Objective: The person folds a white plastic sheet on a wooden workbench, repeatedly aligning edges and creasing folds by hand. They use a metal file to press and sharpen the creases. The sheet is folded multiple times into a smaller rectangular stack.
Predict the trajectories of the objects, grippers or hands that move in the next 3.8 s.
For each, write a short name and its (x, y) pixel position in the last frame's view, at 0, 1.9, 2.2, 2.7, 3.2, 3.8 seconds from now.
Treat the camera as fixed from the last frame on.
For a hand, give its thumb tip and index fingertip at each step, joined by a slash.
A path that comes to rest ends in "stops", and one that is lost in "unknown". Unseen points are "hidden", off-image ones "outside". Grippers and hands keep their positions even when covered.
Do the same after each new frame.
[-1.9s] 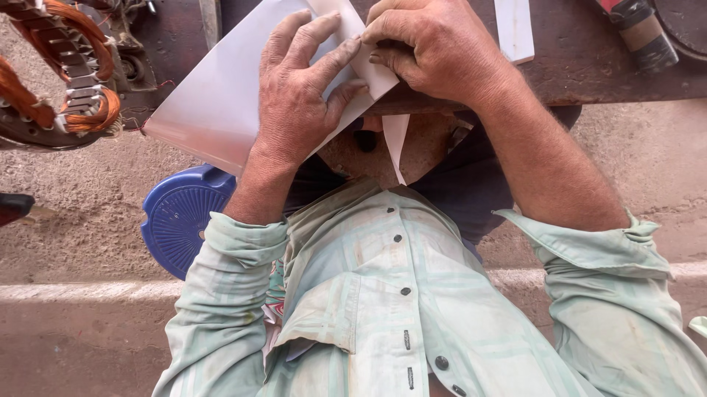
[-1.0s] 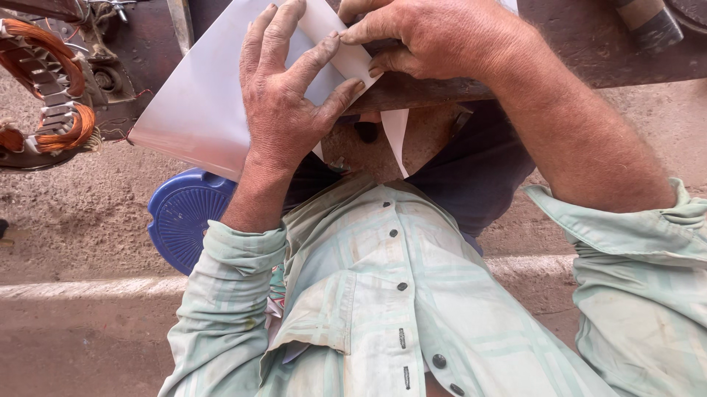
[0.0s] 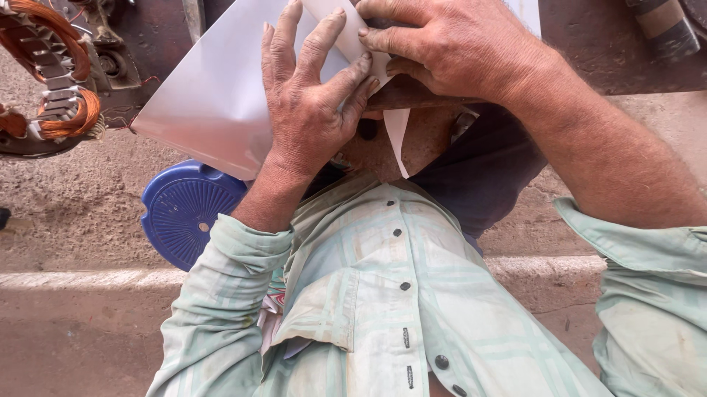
large white plastic sheet: (237, 90) (258, 79) (252, 72) (256, 72) (253, 75) (242, 78)
flat metal file blade with taped handle: (646, 9) (646, 9) outside outside outside outside
left hand: (382, 85)/(371, 69) (391, 83)/(376, 43) (391, 82)/(387, 4) (392, 87)/(390, 24) (395, 91)/(386, 20) (379, 95)/(373, 23)

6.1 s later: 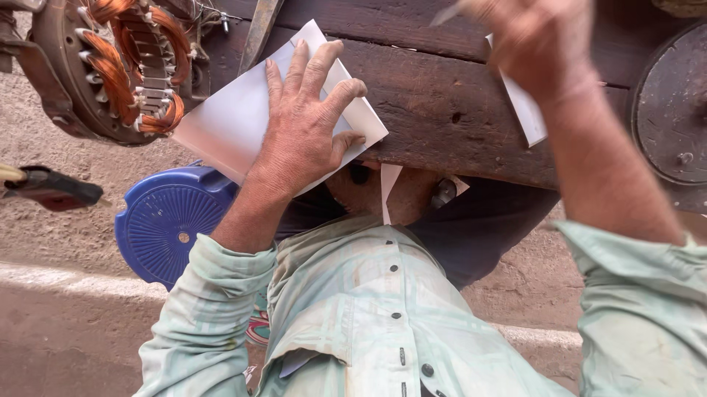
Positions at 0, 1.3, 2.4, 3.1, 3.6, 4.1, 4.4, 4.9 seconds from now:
large white plastic sheet: (254, 116) (296, 118) (318, 113) (320, 116) (323, 126) (324, 130) (323, 127) (323, 123)
flat metal file blade with taped handle: hidden (551, 84) (539, 67) (451, 33) (445, 35) (446, 21) (512, 75) (552, 86)
left hand: (362, 144)/(362, 96) (401, 145)/(409, 107) (398, 145)/(397, 143) (402, 157)/(402, 150) (405, 170)/(402, 162) (405, 165)/(412, 153) (400, 161)/(406, 150) (401, 159)/(420, 96)

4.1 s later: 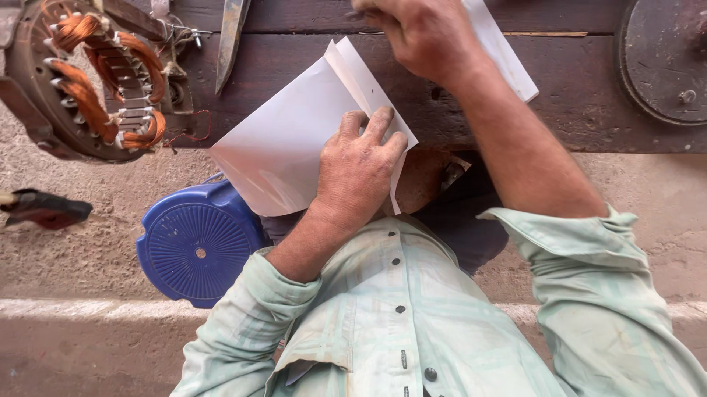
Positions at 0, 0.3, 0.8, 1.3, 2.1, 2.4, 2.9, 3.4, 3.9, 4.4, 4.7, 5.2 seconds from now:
large white plastic sheet: (304, 130) (304, 128) (302, 123) (299, 118) (302, 151) (314, 156) (289, 140) (293, 149) (299, 147) (255, 194) (244, 226) (309, 183)
flat metal file blade with taped handle: (403, 6) (473, 46) (510, 49) (502, 48) (429, 28) (456, 58) (499, 48) (457, 20) outside outside stops
left hand: (389, 154)/(394, 141) (385, 152)/(388, 139) (386, 149)/(393, 84) (396, 144)/(382, 116) (355, 128)/(336, 23) (329, 104)/(339, 36) (390, 120)/(369, 86) (396, 146)/(389, 136) (395, 164)/(398, 138) (361, 166)/(353, 133) (358, 180)/(356, 146) (312, 124)/(313, 113)
right hand: (374, 19)/(366, 19) (410, 101)/(406, 107) (452, 125)/(442, 125) (448, 108)/(441, 111) (367, 80)/(358, 80) (397, 126)/(381, 120) (434, 117)/(432, 122) (358, 70)/(363, 70) outside (390, 162)/(404, 136) (360, 169)/(363, 157) (357, 159)/(352, 148)

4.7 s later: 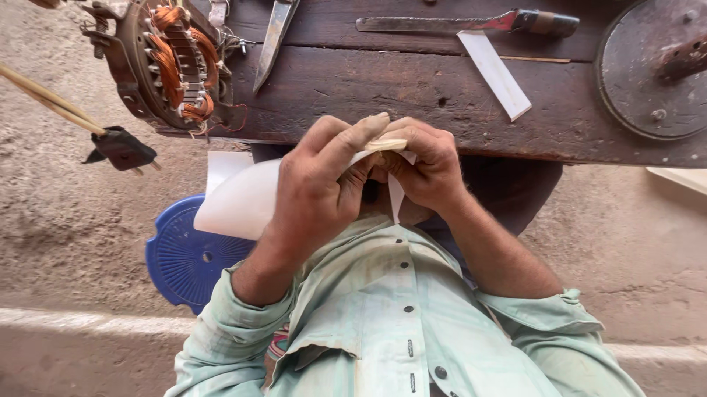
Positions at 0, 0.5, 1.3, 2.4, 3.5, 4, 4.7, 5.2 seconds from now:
large white plastic sheet: (271, 193) (329, 165) (333, 171) (343, 182) (342, 186) (342, 179) (329, 173) (332, 161)
left hand: (375, 153)/(378, 117) (339, 107)/(340, 99) (324, 122)/(312, 83) (322, 140)/(312, 116) (316, 138)/(307, 125) (319, 136)/(310, 118) (296, 136)/(298, 123) (300, 134)/(302, 121)
right hand: (374, 156)/(378, 145) (371, 150)/(366, 142) (360, 150)/(379, 112) (357, 151)/(378, 133) (358, 144)/(374, 127) (358, 146)/(373, 128) (354, 138)/(366, 126) (353, 134)/(368, 122)

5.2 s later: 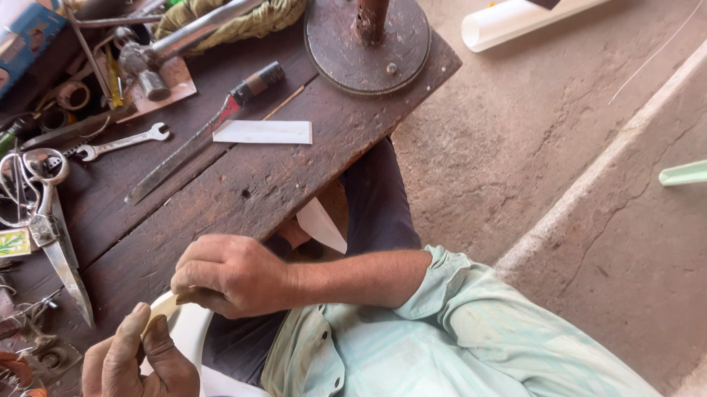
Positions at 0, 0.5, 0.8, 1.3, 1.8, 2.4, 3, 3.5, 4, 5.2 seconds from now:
large white plastic sheet: (190, 331) (190, 339) (189, 346) (209, 353) (159, 336) (162, 301) (159, 311) (131, 300) (143, 293) (147, 295)
left hand: (152, 330)/(142, 322) (153, 331)/(142, 324) (159, 329)/(136, 317) (176, 317)/(164, 326) (234, 264)/(191, 246) (222, 229)/(203, 213) (218, 254)/(193, 238) (196, 253)/(181, 243) (208, 257)/(194, 252) (211, 256)/(198, 252)
right hand: (178, 307)/(178, 289) (175, 311)/(180, 296) (185, 315)/(184, 298) (206, 317)/(198, 300) (224, 229)/(203, 205) (198, 231)/(193, 219) (191, 225)/(177, 216) (173, 228)/(156, 214) (187, 232)/(163, 224) (195, 233)/(172, 224)

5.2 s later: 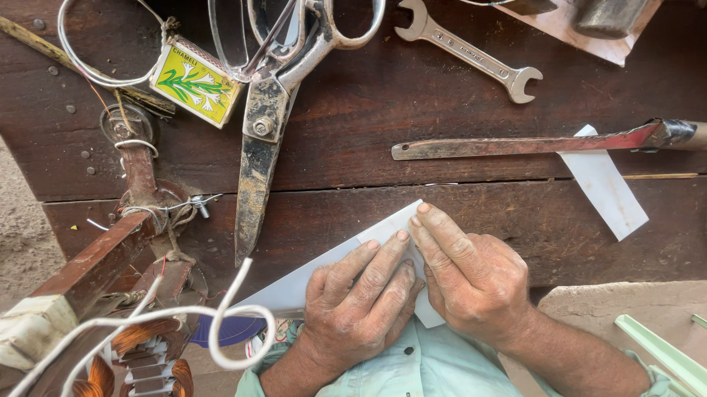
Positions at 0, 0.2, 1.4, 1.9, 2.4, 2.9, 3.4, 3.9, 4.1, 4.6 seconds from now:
large white plastic sheet: (320, 267) (321, 266) (345, 265) (346, 265) (330, 264) (329, 265) (340, 278) (342, 276) (342, 275) (327, 272)
left hand: (419, 284)/(410, 270) (416, 284)/(409, 272) (407, 277)/(394, 269) (404, 277)/(390, 271) (404, 274)/(400, 269) (403, 272)/(403, 273) (415, 283)/(411, 291) (414, 284)/(410, 287) (415, 284)/(409, 286) (403, 280)/(406, 282)
right hand: (423, 246)/(413, 222) (430, 244)/(417, 220) (419, 272)/(418, 235) (414, 285)/(415, 246) (433, 271)/(424, 234) (426, 249)/(424, 236) (431, 254)/(431, 246) (431, 252)/(430, 242) (430, 252)/(429, 241) (427, 244)/(425, 226)

